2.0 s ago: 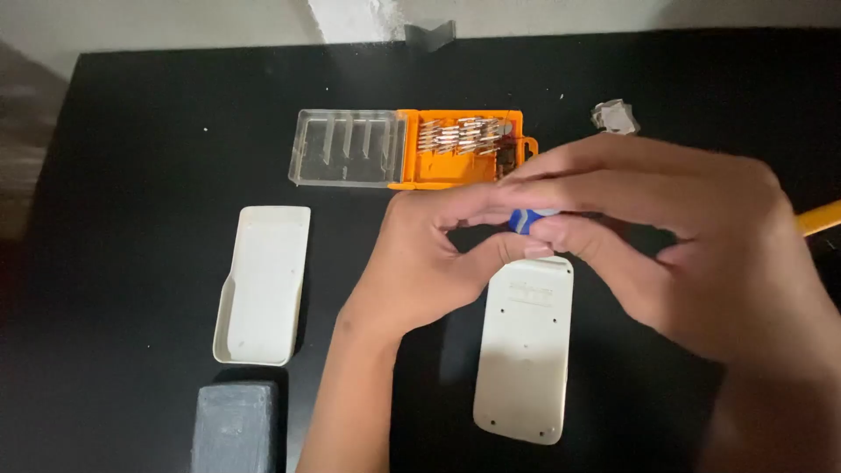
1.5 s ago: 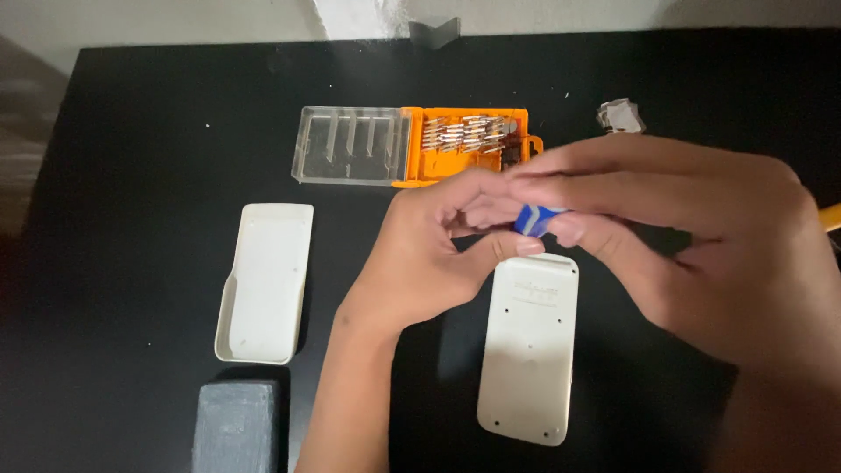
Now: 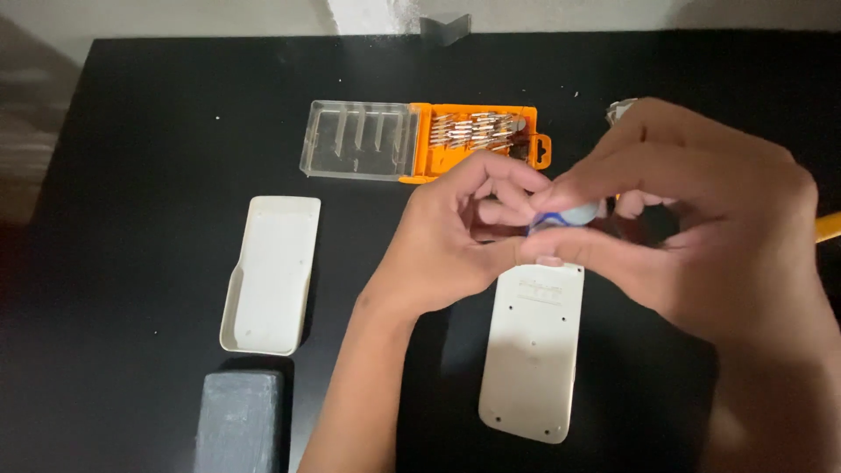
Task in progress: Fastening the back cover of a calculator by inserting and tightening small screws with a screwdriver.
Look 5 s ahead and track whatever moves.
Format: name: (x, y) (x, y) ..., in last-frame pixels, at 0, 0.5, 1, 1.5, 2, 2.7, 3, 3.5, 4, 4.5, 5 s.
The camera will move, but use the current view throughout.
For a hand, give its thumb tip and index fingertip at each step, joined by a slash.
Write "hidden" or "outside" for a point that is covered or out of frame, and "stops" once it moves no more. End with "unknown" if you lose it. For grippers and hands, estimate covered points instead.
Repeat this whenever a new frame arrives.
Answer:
blue and gray screwdriver: (549, 222) (546, 223) (546, 225) (544, 227) (560, 210) (544, 236) (519, 232) (515, 209) (520, 220) (502, 214) (506, 211)
left hand: (557, 256)/(541, 194) (552, 267)/(544, 214) (552, 263)/(549, 217) (550, 263)/(541, 219) (543, 246)/(556, 217) (552, 333)/(500, 216) (552, 331)/(487, 223) stops
right hand: (511, 239)/(545, 204) (515, 244)/(546, 205) (526, 242)/(552, 190) (548, 217)/(543, 206) (525, 237)/(568, 195) (563, 247)/(516, 250) (526, 249)/(507, 245) (495, 222)/(506, 183) (521, 228)/(512, 184) (524, 223)/(502, 227) (503, 219)/(465, 180)

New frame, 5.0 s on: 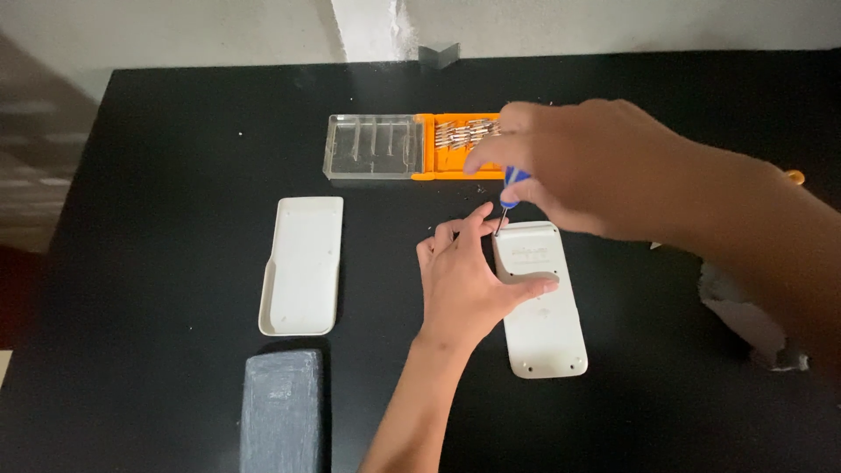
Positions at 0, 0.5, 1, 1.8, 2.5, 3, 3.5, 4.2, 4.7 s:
blue and gray screwdriver: (514, 184) (516, 194) (523, 187) (520, 181) (524, 185) (530, 175) (532, 180) (529, 176) (526, 169)
left hand: (552, 287)/(491, 209) (554, 284)/(491, 208) (553, 284)/(490, 209) (555, 284)/(492, 209) (555, 285)/(491, 210) (558, 283)/(481, 198) (556, 284)/(465, 195) stops
right hand: (513, 189)/(478, 163) (506, 173)/(512, 132) (516, 190)/(507, 140) (504, 189)/(505, 161) (524, 196)/(507, 156) (511, 180)/(526, 137) (523, 191)/(519, 153) (523, 187)/(514, 141) (508, 183)/(525, 129)

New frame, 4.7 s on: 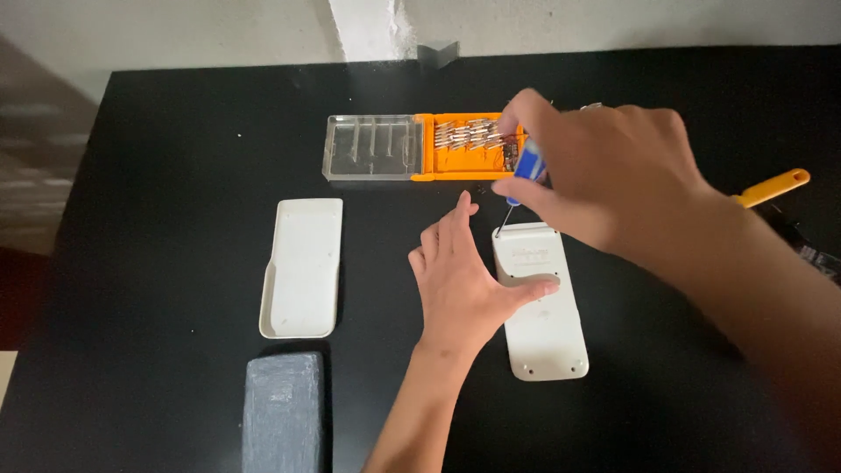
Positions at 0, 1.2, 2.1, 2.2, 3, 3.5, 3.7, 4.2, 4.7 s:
blue and gray screwdriver: (524, 171) (537, 168) (624, 272) (624, 277) (594, 333) (571, 301) (523, 217) (501, 201) (538, 227)
white calculator: (540, 302) (539, 298) (539, 300) (536, 299) (503, 330) stops
tiny screw: hidden hidden hidden hidden hidden hidden hidden (464, 199) (496, 231)
left hand: (557, 284)/(464, 197) (557, 279)/(462, 203) (550, 280)/(499, 211) (548, 283)/(494, 206) (406, 224)/(409, 208) (432, 220)/(432, 208) (430, 218)/(427, 206) (439, 215)/(429, 201) (437, 214)/(430, 198)
right hand: (506, 186)/(523, 130) (491, 187)/(500, 149) (561, 224)/(560, 210) (563, 234)/(559, 212) (519, 291)/(529, 296) (525, 237)/(515, 230) (492, 211)/(479, 203) (475, 200)/(465, 198) (509, 230)/(503, 231)

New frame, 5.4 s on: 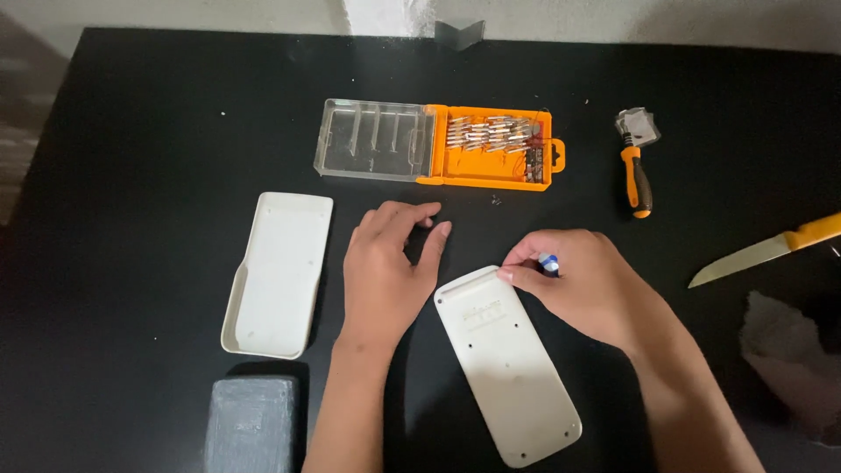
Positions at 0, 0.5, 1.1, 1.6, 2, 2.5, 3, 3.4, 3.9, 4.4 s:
blue and gray screwdriver: (549, 265) (641, 306) (618, 258) (577, 248) (573, 248) (563, 250) (552, 256) (540, 259) (549, 252) (532, 250)
left hand: (445, 226)/(440, 207) (468, 240)/(464, 216) (501, 306)/(491, 269) stops
right hand: (508, 268)/(505, 265) (566, 198)/(561, 231) (838, 134)/(756, 232) (732, 124)/(675, 219) (713, 127)/(666, 219) (697, 128)/(659, 226) (666, 147)/(628, 242) (612, 186)/(567, 230) (590, 198)/(535, 236) (551, 236)/(512, 199)

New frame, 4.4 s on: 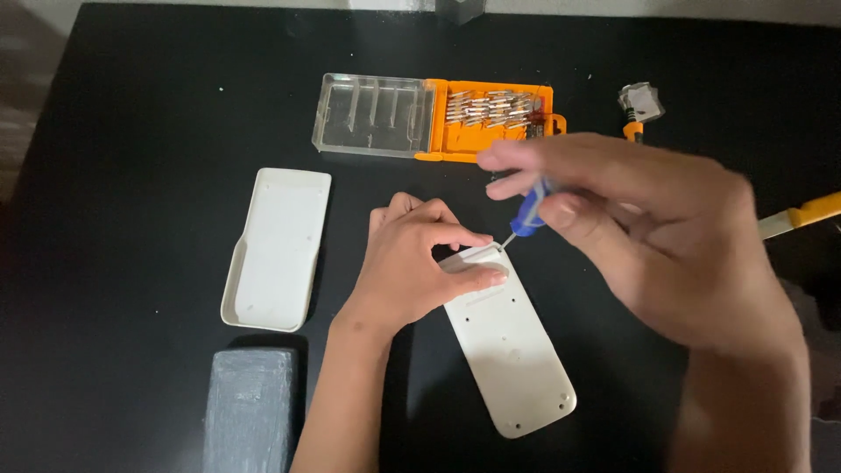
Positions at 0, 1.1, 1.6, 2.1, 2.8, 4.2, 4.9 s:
blue and gray screwdriver: (530, 213) (531, 208) (522, 208) (539, 195) (539, 195) (546, 204) (546, 200)
left hand: (504, 276)/(493, 242) (501, 277)/(493, 240) (502, 276)/(492, 241) (556, 239)/(544, 184) (554, 226)/(539, 179) (549, 244)/(551, 181) (564, 251)/(554, 184)
right hand: (550, 198)/(510, 160) (513, 199)/(553, 180) (539, 193)/(536, 166) (514, 200)/(547, 176) (517, 223)/(560, 179) (545, 179)/(558, 174) (543, 196)/(564, 160)

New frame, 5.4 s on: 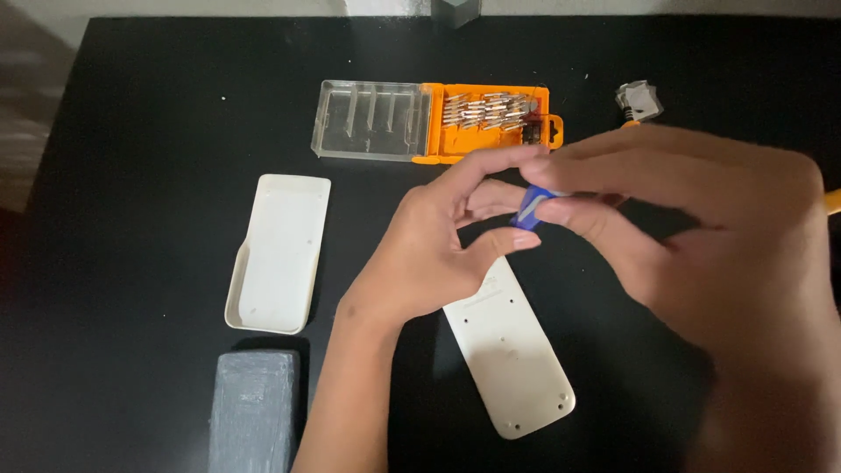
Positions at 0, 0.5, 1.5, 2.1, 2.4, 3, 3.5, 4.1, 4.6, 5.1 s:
blue and gray screwdriver: (531, 209) (538, 203) (529, 234) (528, 223) (534, 214) (526, 234) (523, 203) (557, 202) (540, 201) (721, 189)
left hand: (537, 240)/(539, 149) (530, 237)/(535, 170) (491, 289)/(490, 229) (490, 294)/(486, 239) (490, 292)/(486, 237) (491, 291)/(482, 247) (489, 293)/(485, 242) (536, 282)/(528, 226) (528, 231)/(542, 211) (493, 281)/(492, 234)
right hand: (541, 186)/(538, 165) (558, 197)/(549, 161) (534, 237)/(527, 230) (528, 237)/(516, 201) (517, 219)/(514, 199) (535, 242)/(488, 226) (495, 204)/(492, 151) (494, 209)/(567, 147) (525, 222)/(498, 169) (698, 104)/(694, 90)

